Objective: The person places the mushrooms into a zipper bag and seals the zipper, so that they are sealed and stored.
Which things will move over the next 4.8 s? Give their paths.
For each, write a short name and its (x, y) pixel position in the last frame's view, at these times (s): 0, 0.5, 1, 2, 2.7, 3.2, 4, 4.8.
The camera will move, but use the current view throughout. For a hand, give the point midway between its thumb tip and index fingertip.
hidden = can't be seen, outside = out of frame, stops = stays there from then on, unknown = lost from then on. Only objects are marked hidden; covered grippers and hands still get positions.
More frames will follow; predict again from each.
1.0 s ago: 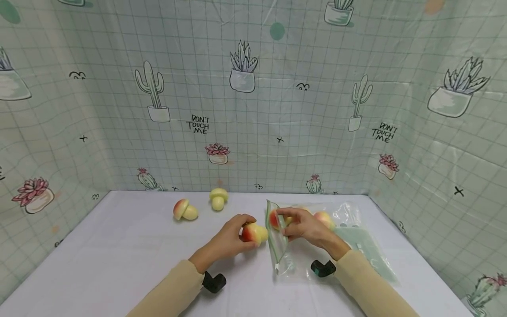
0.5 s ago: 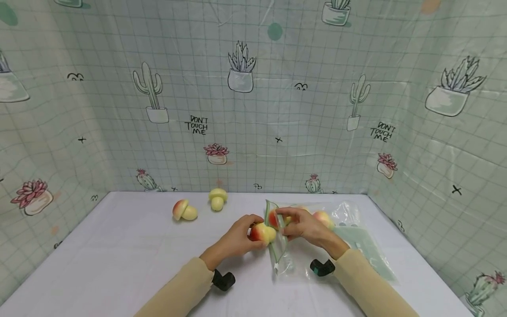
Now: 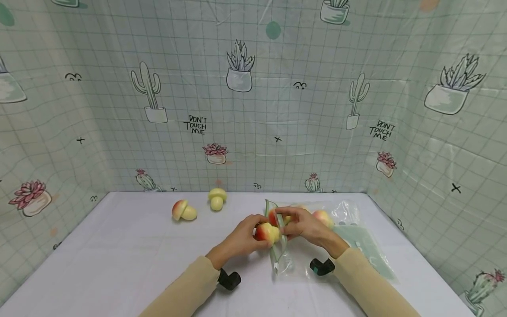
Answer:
red-capped yellow toy mushroom: (267, 233) (269, 235) (269, 235) (274, 234) (278, 236) (279, 235) (281, 235) (285, 236)

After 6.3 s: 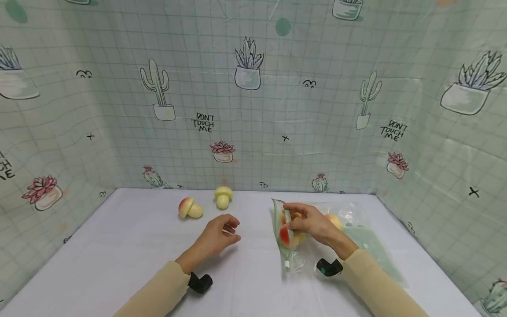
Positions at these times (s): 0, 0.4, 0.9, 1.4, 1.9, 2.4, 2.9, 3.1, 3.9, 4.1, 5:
red-capped yellow toy mushroom: (190, 209) (190, 209) (190, 209) (192, 209) (192, 209) (193, 210) (192, 211) (192, 211) (207, 215) (214, 217) (239, 226)
left hand: (240, 230) (227, 221) (213, 207) (202, 205) (197, 205) (193, 206) (194, 208) (194, 208) (209, 211) (216, 214) (240, 223)

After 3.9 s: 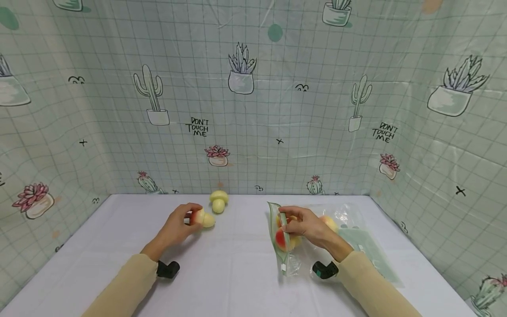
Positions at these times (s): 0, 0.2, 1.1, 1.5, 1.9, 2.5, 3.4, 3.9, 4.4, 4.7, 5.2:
red-capped yellow toy mushroom: (202, 218) (210, 220) (235, 229) (243, 232) (249, 233) (258, 237) (263, 237) (266, 237) (271, 238) stops
left hand: (204, 215) (212, 218) (235, 226) (243, 229) (249, 231) (259, 234) (263, 234) (267, 233) (271, 234) stops

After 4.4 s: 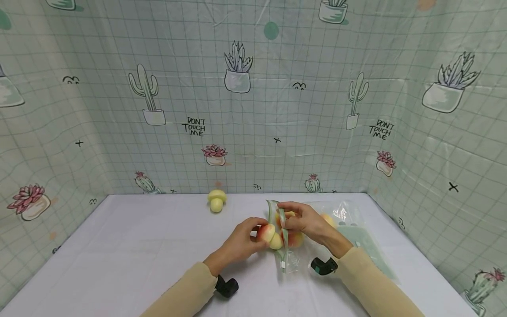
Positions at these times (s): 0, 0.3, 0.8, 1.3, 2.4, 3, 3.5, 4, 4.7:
red-capped yellow toy mushroom: (269, 236) (271, 237) (273, 237) (275, 238) (279, 239) (282, 240) (283, 240) (284, 241) (288, 241)
left hand: (269, 233) (271, 233) (273, 232) (275, 233) (276, 232) (280, 234) stops

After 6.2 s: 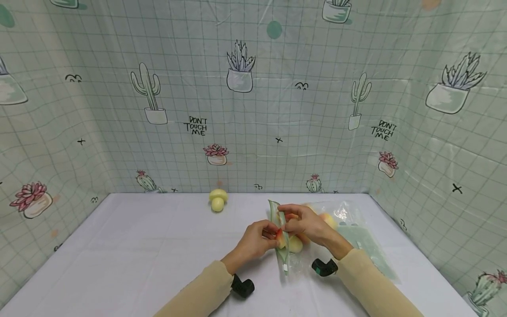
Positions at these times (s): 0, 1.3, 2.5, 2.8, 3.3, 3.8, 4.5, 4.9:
pale yellow toy mushroom: (218, 200) (218, 200) (220, 201) (220, 199) (220, 199) (222, 199) (230, 202) (239, 210)
left hand: (280, 237) (246, 217) (231, 200) (226, 197) (223, 196) (226, 197) (233, 201) (242, 209)

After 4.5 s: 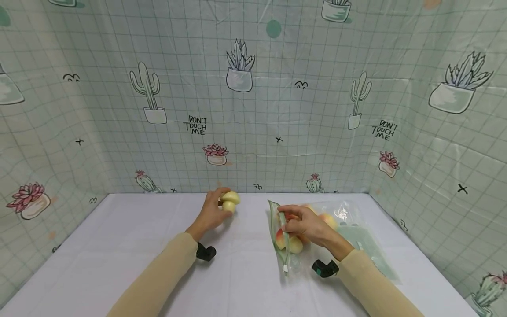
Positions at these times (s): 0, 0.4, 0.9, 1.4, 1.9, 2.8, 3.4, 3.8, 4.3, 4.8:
pale yellow toy mushroom: (230, 202) (239, 210) (246, 220) (250, 227) (260, 232) (265, 235) (267, 234) (270, 235) (273, 235) (275, 236)
left hand: (233, 201) (241, 209) (248, 218) (252, 225) (260, 229) (263, 232) (267, 232) (270, 233) (272, 233) (275, 233)

